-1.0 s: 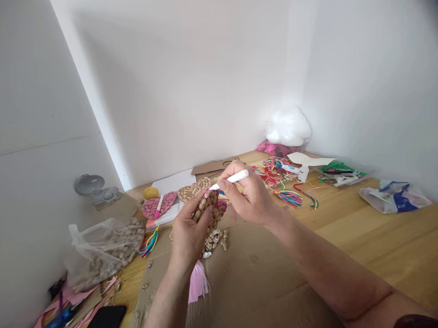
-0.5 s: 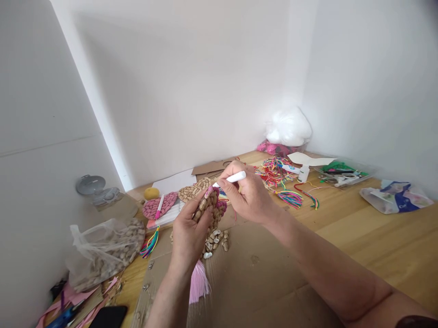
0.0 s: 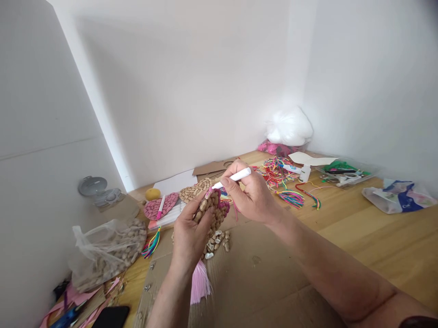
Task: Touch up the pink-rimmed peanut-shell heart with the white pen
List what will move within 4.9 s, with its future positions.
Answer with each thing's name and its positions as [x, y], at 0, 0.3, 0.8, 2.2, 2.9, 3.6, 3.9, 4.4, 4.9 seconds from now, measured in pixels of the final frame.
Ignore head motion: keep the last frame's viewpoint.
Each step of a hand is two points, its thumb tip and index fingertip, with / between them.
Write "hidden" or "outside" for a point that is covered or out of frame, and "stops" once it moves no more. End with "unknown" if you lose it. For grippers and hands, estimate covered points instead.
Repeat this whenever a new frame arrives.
pink-rimmed peanut-shell heart with pink tassel: [214, 214] [216, 214] [218, 214] [219, 220] [218, 221] [218, 222] stops
right hand: [223, 180]/[226, 185] [225, 176]/[227, 184] [227, 175]/[230, 183] [226, 176]/[228, 183] [220, 184]/[224, 189] [217, 188]/[221, 192] [218, 186]/[222, 191] stops

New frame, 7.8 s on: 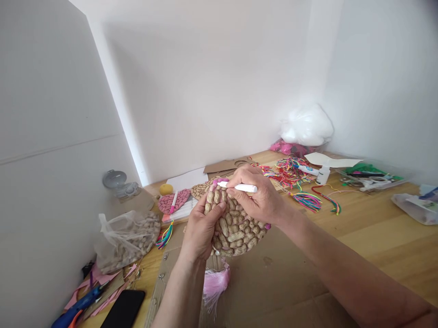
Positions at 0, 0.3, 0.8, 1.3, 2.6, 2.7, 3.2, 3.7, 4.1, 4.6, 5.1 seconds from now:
pink-rimmed peanut-shell heart with pink tassel: [234, 220] [234, 221] [231, 220] [231, 220] [233, 220] [233, 219] [234, 217] [230, 206] [224, 205] [227, 214] [215, 204]
white pen: [237, 186] [233, 191] [234, 192] [234, 191] [240, 181] [241, 180] [250, 174] [256, 170] [243, 185] [240, 181] [231, 186]
left hand: [227, 201]/[219, 184] [226, 200]/[219, 185] [225, 199]/[216, 183] [226, 200]/[218, 184] [230, 200]/[218, 184] [229, 200]/[217, 184] [230, 204]/[221, 184] [230, 203]/[223, 185] [226, 204]/[221, 186] [221, 197]/[216, 188] [217, 200]/[212, 192]
right hand: [231, 189]/[233, 193] [229, 193]/[229, 198] [228, 196]/[228, 197] [227, 194]/[229, 195] [233, 183]/[234, 185] [233, 182]/[235, 184] [243, 173]/[243, 179] [248, 169]/[248, 176] [236, 185]/[237, 189] [233, 182]/[233, 186] [228, 180]/[233, 188]

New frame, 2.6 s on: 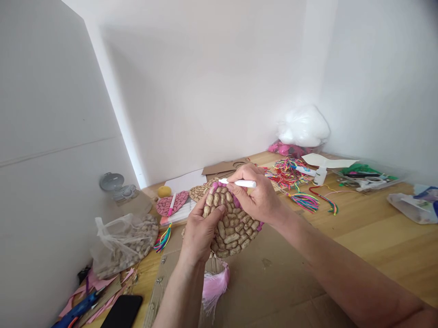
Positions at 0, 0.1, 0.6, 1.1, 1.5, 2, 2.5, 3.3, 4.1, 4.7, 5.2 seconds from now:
pink-rimmed peanut-shell heart with pink tassel: [231, 221] [230, 221] [232, 219] [227, 208] [221, 207] [225, 216] [212, 206] [207, 203] [210, 200] stops
white pen: [237, 182] [238, 182] [247, 175] [253, 172] [240, 187] [237, 183] [228, 188] [227, 189] [231, 196] [229, 198] [232, 195]
left hand: [227, 202]/[216, 186] [227, 202]/[215, 186] [228, 206]/[218, 186] [227, 205]/[220, 187] [224, 205]/[218, 188] [218, 199]/[214, 190] [215, 202]/[210, 194] [214, 200]/[208, 193] [215, 201]/[206, 180] [210, 206]/[207, 181] [210, 205]/[211, 181]
right hand: [230, 185]/[231, 187] [231, 184]/[232, 186] [240, 175]/[240, 180] [244, 171]/[245, 178] [233, 187]/[234, 191] [230, 184]/[230, 188] [225, 181]/[230, 190] [224, 183]/[229, 193] [224, 199]/[221, 195] [221, 200]/[220, 197] [223, 196]/[223, 195]

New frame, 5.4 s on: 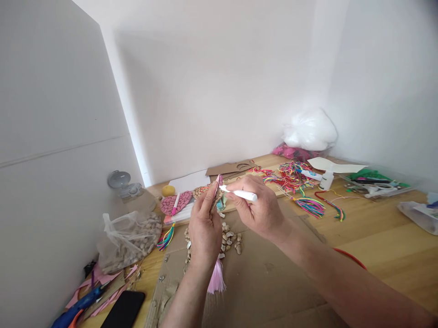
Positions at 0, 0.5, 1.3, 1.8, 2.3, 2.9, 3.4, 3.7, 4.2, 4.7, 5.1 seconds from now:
pink-rimmed peanut-shell heart with pink tassel: [216, 199] [217, 200] [218, 200] [219, 200] [222, 202] [223, 202] [226, 205] [228, 207] [233, 214] stops
white pen: [238, 193] [241, 188] [244, 185] [243, 186] [251, 178] [252, 175] [251, 177] [252, 176] [247, 181] [248, 181] [245, 184]
left hand: [214, 206]/[216, 182] [213, 207]/[219, 182] [216, 209]/[221, 184] [216, 208]/[221, 186] [224, 208]/[224, 186] [224, 209]/[227, 188] [230, 208]/[224, 187] [233, 209]/[225, 187] [237, 209]/[223, 186] [236, 209]/[221, 185] [235, 209]/[217, 185]
right hand: [230, 194]/[229, 193] [233, 189]/[232, 191] [237, 185]/[235, 188] [236, 186]/[236, 190] [242, 178]/[242, 181] [244, 175]/[245, 181] [243, 175]/[243, 181] [243, 176]/[243, 181] [241, 181]/[239, 185] [239, 182]/[238, 186] [236, 185]/[234, 188]

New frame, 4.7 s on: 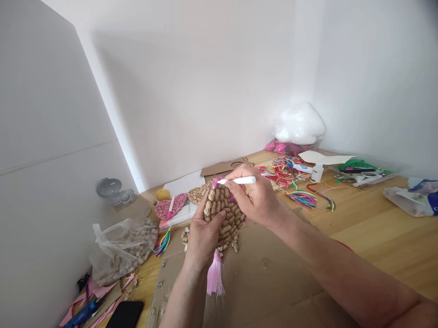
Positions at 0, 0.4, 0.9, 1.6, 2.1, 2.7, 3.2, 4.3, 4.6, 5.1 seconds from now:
pink-rimmed peanut-shell heart with pink tassel: [225, 214] [224, 215] [225, 215] [224, 214] [221, 211] [222, 211] [217, 212] [211, 206] [211, 206] [211, 201]
white pen: [237, 180] [234, 184] [232, 186] [236, 180] [234, 184] [234, 182] [228, 192] [219, 205] [217, 207] [222, 200]
left hand: [228, 209]/[212, 186] [227, 209]/[209, 186] [227, 209]/[209, 187] [227, 210]/[212, 186] [225, 209]/[213, 187] [225, 209]/[215, 189] [223, 208]/[210, 186] [211, 211]/[205, 185] [209, 217]/[206, 186] [207, 214]/[208, 184]
right hand: [228, 182]/[227, 186] [225, 185]/[224, 188] [225, 186]/[224, 189] [227, 182]/[227, 185] [225, 185]/[225, 188] [226, 183]/[225, 187] [218, 195]/[219, 195] [220, 202]/[213, 207] [218, 204]/[214, 210] [223, 196]/[218, 200]

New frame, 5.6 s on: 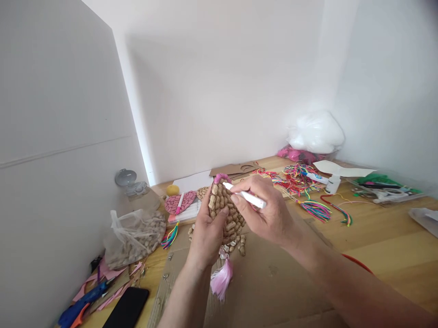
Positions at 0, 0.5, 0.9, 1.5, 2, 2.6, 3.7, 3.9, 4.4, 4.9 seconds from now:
pink-rimmed peanut-shell heart with pink tassel: [227, 212] [230, 213] [233, 215] [237, 216] [236, 216] [237, 217] [235, 216] [234, 215] [231, 215] [230, 214]
white pen: [244, 195] [242, 200] [244, 194] [249, 189] [249, 188] [245, 192] [245, 189] [242, 190] [239, 191] [235, 191]
left hand: [228, 207]/[216, 181] [236, 207]/[221, 181] [238, 208]/[219, 183] [237, 209]/[218, 184] [237, 209]/[219, 184] [237, 209]/[219, 184] [237, 208]/[218, 184] [235, 207]/[215, 184] stops
right hand: [237, 197]/[234, 196] [236, 200]/[235, 198] [239, 195]/[238, 196] [243, 187]/[243, 189] [243, 187]/[243, 189] [240, 192]/[240, 193] [239, 190]/[239, 190] [235, 190]/[236, 189] [238, 193]/[234, 192] [239, 195]/[232, 194]

